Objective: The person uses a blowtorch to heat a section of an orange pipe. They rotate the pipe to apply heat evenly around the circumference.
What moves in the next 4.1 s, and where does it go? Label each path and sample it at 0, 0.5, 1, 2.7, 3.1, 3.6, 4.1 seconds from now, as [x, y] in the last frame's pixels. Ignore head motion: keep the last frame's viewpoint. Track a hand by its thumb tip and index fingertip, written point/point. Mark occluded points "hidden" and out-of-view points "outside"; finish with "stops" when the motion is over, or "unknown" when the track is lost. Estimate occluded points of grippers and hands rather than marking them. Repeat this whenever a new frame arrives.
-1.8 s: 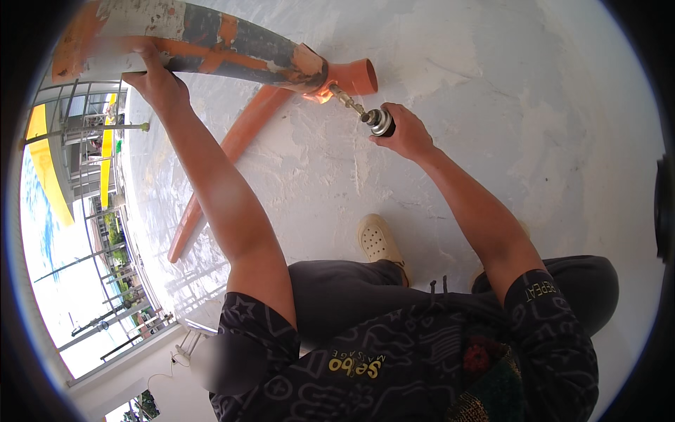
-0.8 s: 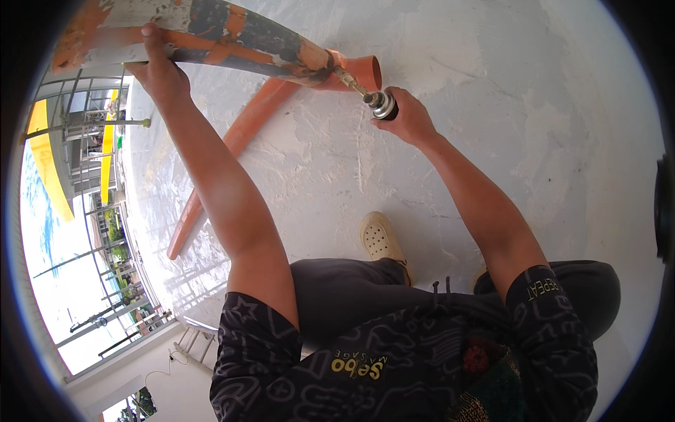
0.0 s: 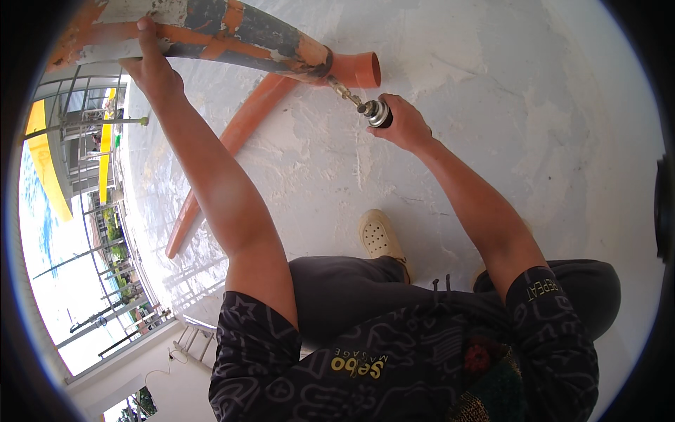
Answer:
orange pipe with gray paint and elbow: [230, 32] [242, 50] [245, 41] hidden outside [195, 26] [197, 31]
blowtorch with gas canister: [376, 111] [376, 108] [369, 110] [251, 29] [278, 9] [281, 15] [280, 15]
left hand: [150, 21]/[125, 31] [162, 35]/[140, 36] [176, 27]/[155, 30] unknown
right hand: [371, 129]/[381, 99] [370, 127]/[381, 101] [361, 121]/[369, 97] [143, 22]/[159, 3] outside [249, 7]/outside [249, 2]/outside

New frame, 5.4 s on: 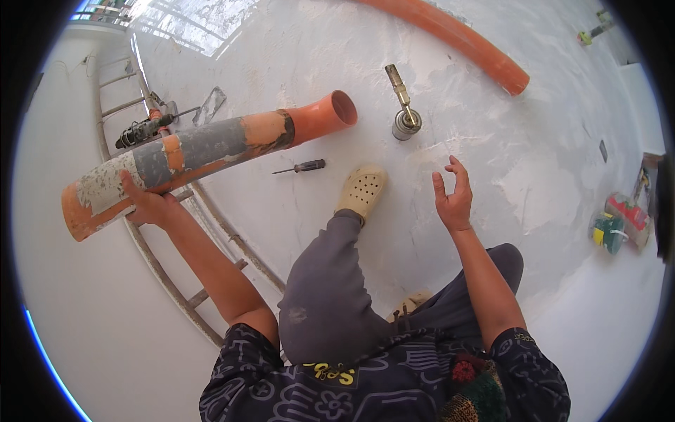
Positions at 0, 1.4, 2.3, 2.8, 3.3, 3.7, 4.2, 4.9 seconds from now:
orange pipe with gray paint and elbow: [200, 148] [265, 159] stops
left hand: [127, 170]/[124, 192] [533, 331]/[534, 322] [515, 346]/[526, 325] [513, 347]/[508, 313] [518, 344]/[519, 306] [534, 342]/[510, 305] [513, 352]/[504, 305] [462, 372]/[437, 352]
right hand: [435, 175]/[449, 166] [496, 368]/[498, 358] [489, 370]/[499, 359] [498, 361]/[511, 348] [513, 352]/[516, 341] [511, 351]/[512, 342] [498, 344]/[497, 341] outside

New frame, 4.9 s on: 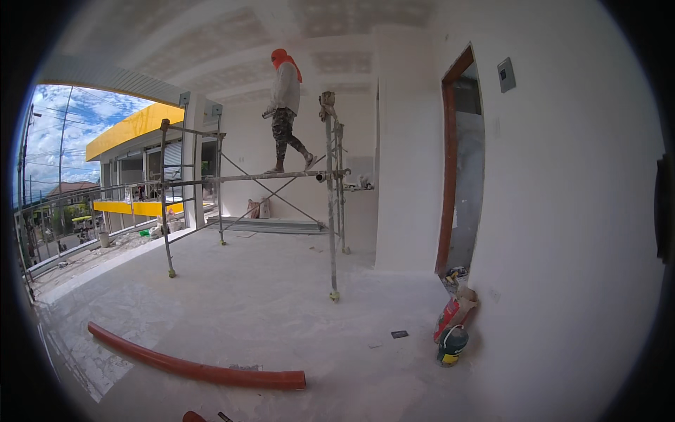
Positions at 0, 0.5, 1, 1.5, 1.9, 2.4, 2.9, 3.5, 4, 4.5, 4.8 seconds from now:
blowtorch with gas canister: [225, 418] [225, 418] [223, 390] [230, 396] [234, 398] [240, 400] [247, 403] [252, 407] [253, 411] [261, 416] [261, 416]
small blue lighter: hidden [290, 397] [254, 391] [249, 389] [250, 391] [247, 383] [241, 381] [242, 381] [333, 401] outside hidden
left hand: outside [251, 401]/[252, 412] [240, 397]/[246, 405] [238, 403]/[239, 410] [238, 401]/[243, 408] [241, 400]/[243, 406] [242, 400]/[245, 407] [242, 401]/[245, 407] [241, 402]/[245, 408] outside outside
right hand: outside [284, 397]/[285, 396] [250, 388]/[251, 390] [242, 389]/[247, 392] [243, 389]/[248, 395] [240, 383]/[248, 387] [238, 384]/[244, 383] [238, 383]/[245, 382] [328, 402]/[334, 402] outside outside

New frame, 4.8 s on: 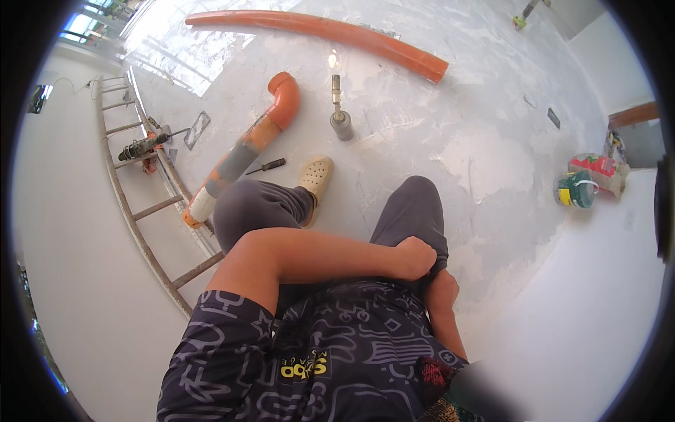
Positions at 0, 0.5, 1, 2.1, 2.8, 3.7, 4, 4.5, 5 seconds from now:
orange pipe with gray paint and elbow: [236, 162] [236, 162] [236, 162] [227, 153] [162, 115] [186, 104] [189, 106] stops
blowtorch with gas canister: [341, 120] [341, 120] [341, 120] [318, 108] [251, 146] [263, 148] [267, 153] [265, 148] [267, 147]
left hand: [432, 278]/[419, 264] [385, 310]/[377, 296] [197, 204]/[210, 213] [184, 158]/[191, 161] [144, 114]/[129, 118] [159, 101]/[149, 95] [159, 99]/[151, 92] [161, 97]/[153, 90] [160, 95]/[149, 95]
right hand: [429, 278]/[435, 270] [403, 291]/[409, 281] [360, 280]/[365, 264] [277, 113]/[293, 102] [234, 157]/[239, 137] [247, 156]/[245, 138] [251, 160]/[249, 143] [247, 158]/[246, 139] [248, 157]/[249, 137]

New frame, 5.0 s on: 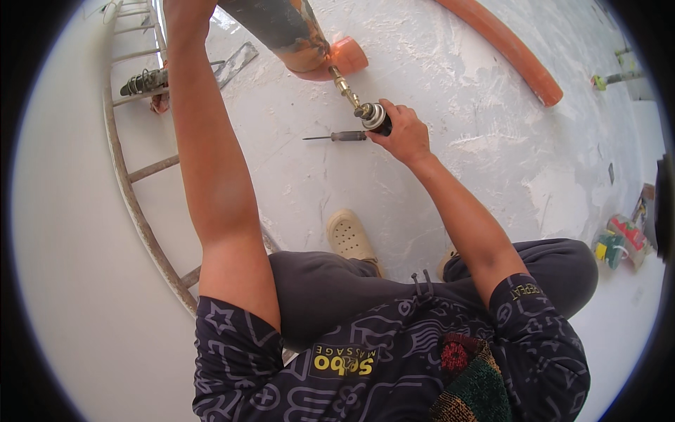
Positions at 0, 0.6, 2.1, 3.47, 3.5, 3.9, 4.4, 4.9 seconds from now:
orange pipe with gray paint and elbow: [264, 16] [263, 16] [268, 11] outside outside outside outside outside
blowtorch with gas canister: [373, 117] [376, 109] [377, 84] [405, 74] [406, 74] [417, 76] [426, 81] [405, 105]
right hand: [371, 136]/[382, 102] [373, 128]/[382, 94] [374, 103]/[384, 71] [400, 95]/[411, 63] [401, 95]/[412, 63] [411, 95]/[422, 63] [422, 100]/[432, 67] [406, 124]/[410, 89]

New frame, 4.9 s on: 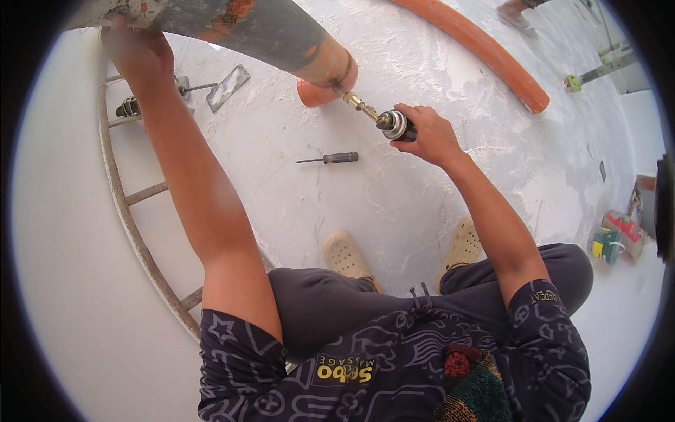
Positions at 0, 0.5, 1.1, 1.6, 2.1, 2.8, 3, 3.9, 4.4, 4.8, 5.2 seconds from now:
orange pipe with gray paint and elbow: [241, 21] [252, 15] [204, 33] [188, 46] [197, 50] [197, 51] [196, 50] [190, 62] [187, 61] [191, 59] [185, 54]
blowtorch with gas canister: [393, 124] [402, 133] [386, 121] [378, 113] [373, 116] [372, 113] [371, 122] [367, 134] [373, 125] [360, 137] [364, 135]
right hand: [395, 143]/[397, 109] [407, 151]/[405, 117] [389, 140]/[391, 105] [381, 132]/[383, 99] [378, 136]/[376, 102] [377, 133]/[375, 99] [375, 141]/[374, 107] [370, 152]/[370, 119] [375, 144]/[377, 111] [362, 156]/[363, 122] [367, 155]/[369, 120]

